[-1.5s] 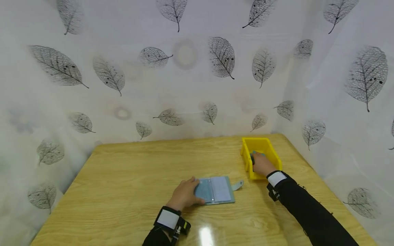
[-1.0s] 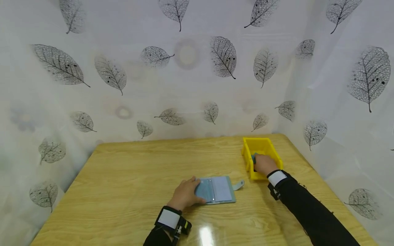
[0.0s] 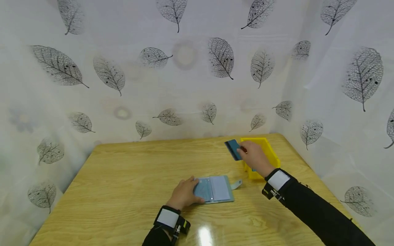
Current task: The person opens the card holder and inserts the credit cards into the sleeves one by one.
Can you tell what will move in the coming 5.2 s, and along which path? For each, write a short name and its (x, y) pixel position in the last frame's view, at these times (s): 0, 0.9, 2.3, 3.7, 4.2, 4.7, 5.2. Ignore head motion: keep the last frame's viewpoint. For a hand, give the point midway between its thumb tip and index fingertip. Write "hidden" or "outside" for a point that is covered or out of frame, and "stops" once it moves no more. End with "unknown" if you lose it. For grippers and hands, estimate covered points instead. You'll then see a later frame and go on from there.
blue credit card: (235, 150) (216, 186) (206, 188) (201, 189) (198, 192) stops
right hand: (238, 149) (219, 183) (210, 187) (206, 189) (224, 176) (255, 156) (253, 164)

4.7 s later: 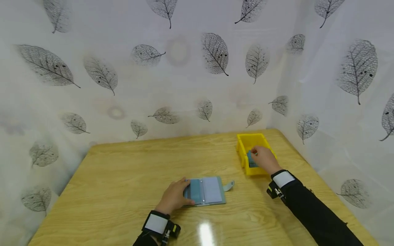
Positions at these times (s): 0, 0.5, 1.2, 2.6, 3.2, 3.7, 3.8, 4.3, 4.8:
blue credit card: hidden hidden hidden hidden (249, 162) (239, 161) (232, 165) (201, 187) (193, 189)
left hand: (192, 193) (192, 193) (192, 193) (192, 193) (192, 193) (193, 191) (195, 188) (202, 182) (188, 188)
right hand: (251, 153) (250, 161) (251, 162) (250, 163) (251, 166) (241, 160) (235, 162) (203, 182) (208, 186)

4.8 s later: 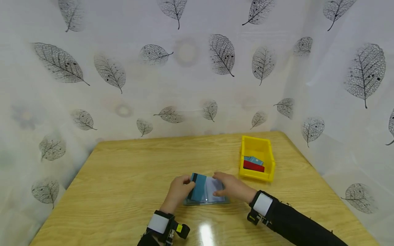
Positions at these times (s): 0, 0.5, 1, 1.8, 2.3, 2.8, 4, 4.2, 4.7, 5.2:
blue credit card: (197, 187) (201, 187) (203, 189) (211, 188) (213, 189) (217, 189) (216, 189) (215, 188) (209, 185) (199, 186)
left hand: (192, 186) (198, 182) (199, 184) (205, 186) (207, 188) (212, 191) (198, 193) (198, 193) (198, 194) (196, 190)
right hand: (212, 185) (214, 192) (214, 192) (214, 191) (214, 191) (214, 192) (212, 190) (211, 190) (206, 182) (198, 185)

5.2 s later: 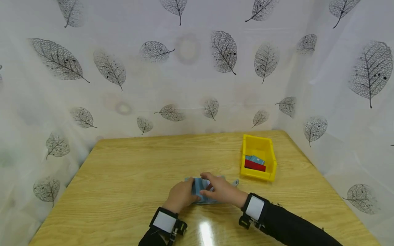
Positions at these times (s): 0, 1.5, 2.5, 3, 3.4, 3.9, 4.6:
red credit card: (255, 166) (255, 166) (249, 164) (249, 165) (255, 163) (226, 163) (212, 187)
right hand: (199, 184) (244, 153) (252, 165) (254, 166) (256, 160) (230, 157) (216, 184)

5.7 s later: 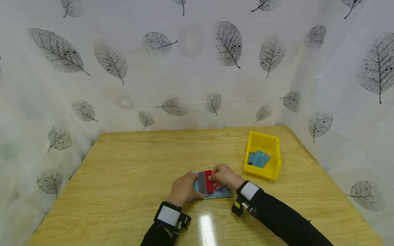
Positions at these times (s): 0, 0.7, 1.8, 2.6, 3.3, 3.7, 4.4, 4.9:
right hand: (210, 179) (206, 179) (209, 179) (253, 157) (251, 163) (251, 162) (255, 159) (255, 149)

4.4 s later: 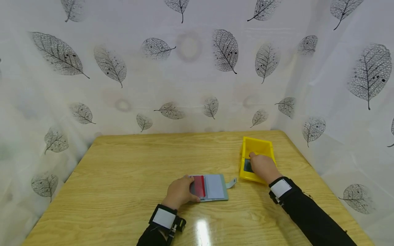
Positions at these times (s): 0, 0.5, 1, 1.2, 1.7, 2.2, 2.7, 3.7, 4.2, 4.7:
blue credit card: hidden (251, 150) (223, 167) (216, 177) (214, 183) (206, 182) (200, 184) (203, 185) (206, 186) (207, 190)
left hand: (196, 190) (197, 188) (209, 175) (212, 172) (211, 176) (204, 176) (197, 179) (199, 184) (201, 186) (201, 189)
right hand: (251, 162) (250, 152) (227, 166) (218, 174) (211, 178) (212, 174) (214, 189) (215, 191) (215, 188) (215, 186)

